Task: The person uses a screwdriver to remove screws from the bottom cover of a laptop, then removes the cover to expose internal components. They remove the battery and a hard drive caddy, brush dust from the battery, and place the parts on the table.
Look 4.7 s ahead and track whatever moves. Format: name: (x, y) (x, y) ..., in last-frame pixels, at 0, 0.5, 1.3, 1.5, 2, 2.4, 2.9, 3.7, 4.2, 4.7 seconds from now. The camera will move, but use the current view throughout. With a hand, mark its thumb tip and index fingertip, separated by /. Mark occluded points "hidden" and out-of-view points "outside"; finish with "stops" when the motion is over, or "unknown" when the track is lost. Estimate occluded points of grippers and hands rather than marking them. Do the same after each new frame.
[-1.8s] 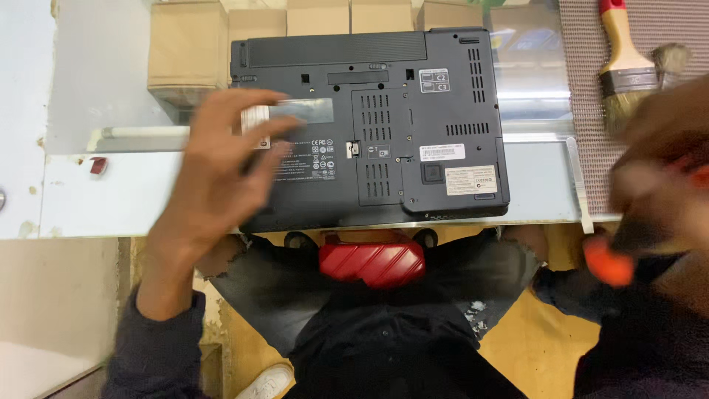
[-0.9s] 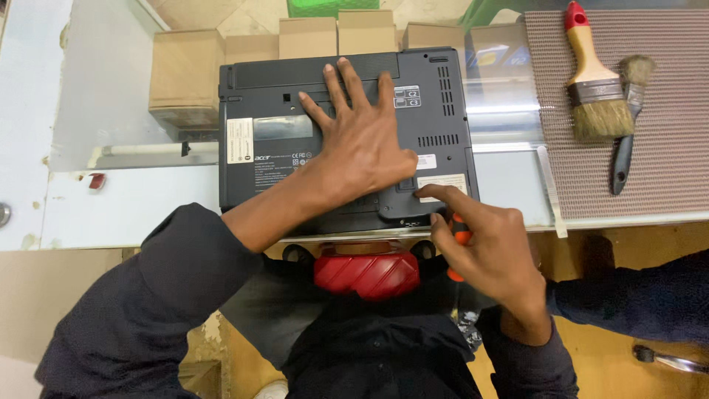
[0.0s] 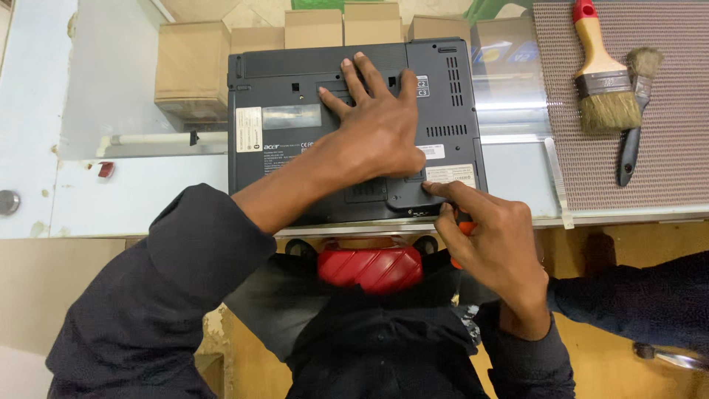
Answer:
orange and black screwdriver: (460, 246) (462, 247) (486, 195) (479, 185) (475, 198) (514, 99) (488, 95) (474, 86) (453, 82) (431, 77)
left hand: (406, 163)/(404, 78) (371, 168)/(379, 91) (394, 243)/(378, 173) (390, 240)/(371, 171) (387, 232)/(386, 179) (410, 239)/(384, 146) (413, 231)/(381, 148) (413, 234)/(383, 149) (329, 189)/(336, 181) (352, 194)/(348, 182)
right hand: (450, 211)/(430, 193) (450, 214)/(428, 192) (441, 133)/(391, 131) (438, 124)/(392, 127) (433, 131)/(390, 126) (601, 13)/(585, 35) (551, 3)/(546, 42) (501, 13)/(525, 29) unknown

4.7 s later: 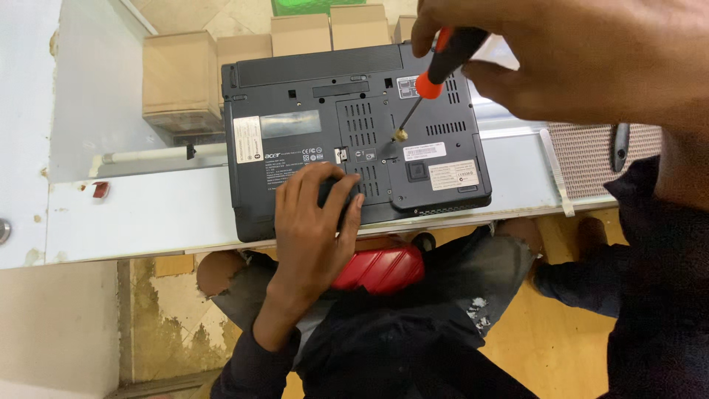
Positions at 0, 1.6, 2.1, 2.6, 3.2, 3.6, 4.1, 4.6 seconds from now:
orange and black screwdriver: (434, 78) (499, 43) (498, 45) (491, 62) (489, 99) (473, 100) (469, 120) (464, 121)
left hand: (358, 198)/(355, 186) (403, 158)/(344, 105) (406, 159)/(356, 107) (381, 135)/(400, 106) (408, 124)/(402, 125) (397, 125)/(401, 124) (397, 124)/(397, 124) (409, 135)/(394, 115)
right hand: (474, 68)/(435, 49) (511, 8)/(555, 33) (516, 15)/(568, 30) (505, 40)/(567, 44) (505, 88)/(513, 61) (481, 87)/(494, 67) (470, 103)/(482, 86) (462, 105)/(480, 93)

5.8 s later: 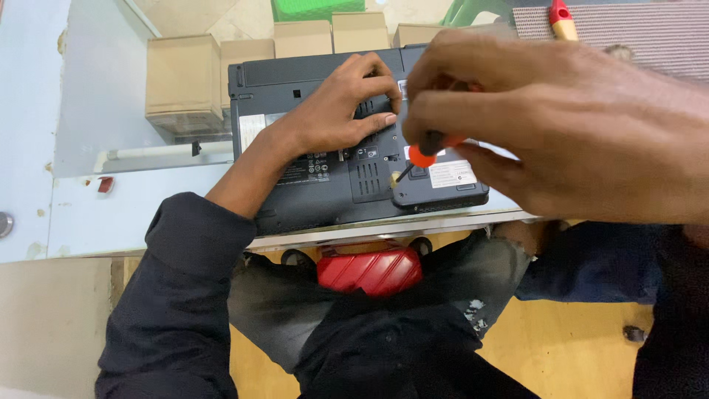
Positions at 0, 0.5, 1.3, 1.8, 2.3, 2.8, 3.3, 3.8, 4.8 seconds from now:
orange and black screwdriver: (427, 150) (464, 149) (499, 148) (501, 140) (498, 143) (485, 126) (513, 117) (507, 124) (515, 111)
black vented laptop cover panel: (372, 157) (375, 138) (113, 169) (145, 198) (143, 184) stops
left hand: (397, 123)/(398, 116) (381, 83)/(377, 94) (113, 187)/(117, 173) (169, 237)/(157, 226) (152, 226)/(129, 217) (354, 206)/(347, 180) (358, 208)/(354, 181) (359, 209)/(352, 185) (359, 214)/(350, 187)

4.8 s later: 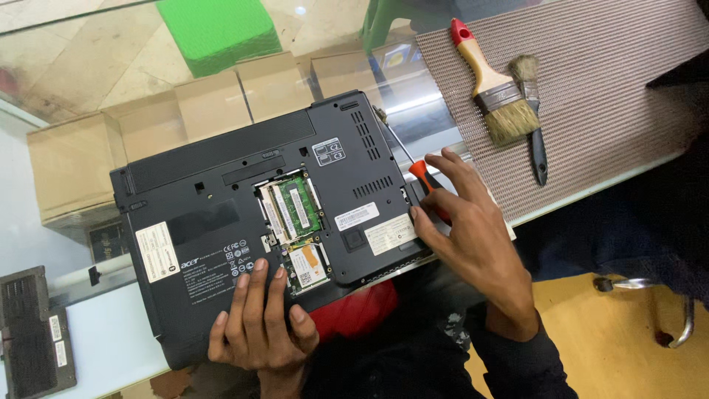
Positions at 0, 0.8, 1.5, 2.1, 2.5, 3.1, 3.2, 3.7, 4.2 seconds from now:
perforated metal hard drive caddy: (409, 202) (408, 206) (406, 205) (416, 211) (430, 208) (440, 206) (447, 206) (497, 211) (414, 286)
left hand: (293, 316)/(281, 278) (296, 316)/(284, 277) (294, 313)/(285, 274) (293, 312)/(282, 276) (293, 315)/(282, 278) (294, 317)/(279, 279) (294, 317)/(279, 279) (293, 313)/(282, 279) (388, 348)/(366, 289)
right hand: (413, 216)/(426, 226) (417, 214)/(424, 211) (417, 212)/(428, 209) (433, 204)/(442, 206) (462, 200)/(462, 194) (460, 243)/(432, 168) (471, 242)/(447, 162) (501, 265)/(508, 171) (465, 294)/(428, 311)

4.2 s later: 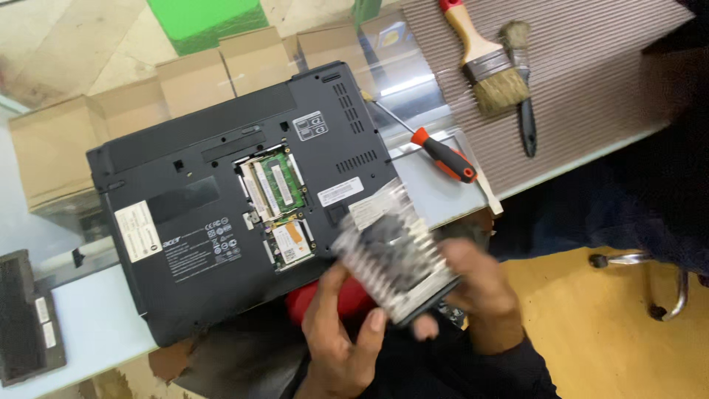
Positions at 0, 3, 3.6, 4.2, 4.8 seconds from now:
perforated metal hard drive caddy: (395, 255) outside outside stops
wide paintbrush with red-tipped wooden handle: (485, 59) (523, 258) (292, 358) outside (1, 147)
left hand: (370, 316)/(349, 261) outside (300, 393)/(244, 330) (36, 168)/outside (45, 163)/outside
right hand: (448, 263)/(414, 283) (556, 295)/(525, 285) (337, 381)/(318, 316) (371, 254)/(372, 232) (355, 250)/(350, 227)

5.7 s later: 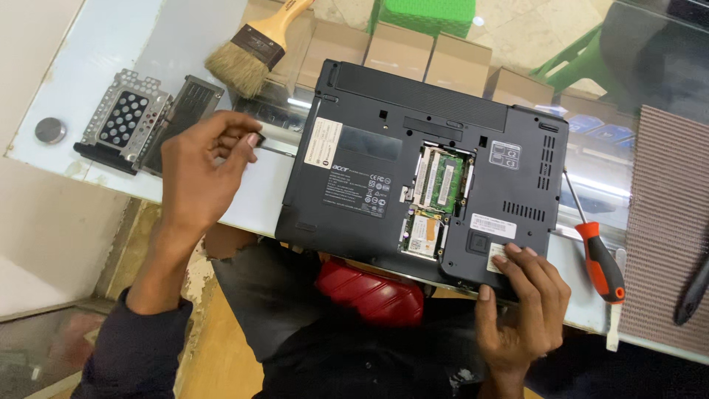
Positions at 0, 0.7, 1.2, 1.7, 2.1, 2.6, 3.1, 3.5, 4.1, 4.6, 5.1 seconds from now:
perforated metal hard drive caddy: (123, 120) (123, 120) (123, 120) (121, 85) (120, 87) (123, 83) (92, 68) (129, 85) (157, 82) (163, 80) (163, 92)
small black plastic piece: (258, 140) (255, 151) (112, 118) (127, 78) hidden hidden hidden hidden hidden hidden hidden
left hand: (254, 141)/(260, 134) (252, 158)/(252, 146) (144, 104)/(138, 100) (130, 96)/(130, 84) (124, 98)/(124, 90) (155, 113)/(126, 87) (63, 61)/(76, 74) (94, 73)/(96, 76) (159, 90)/(156, 86) (177, 101)/(178, 89) (271, 118)/(266, 86)

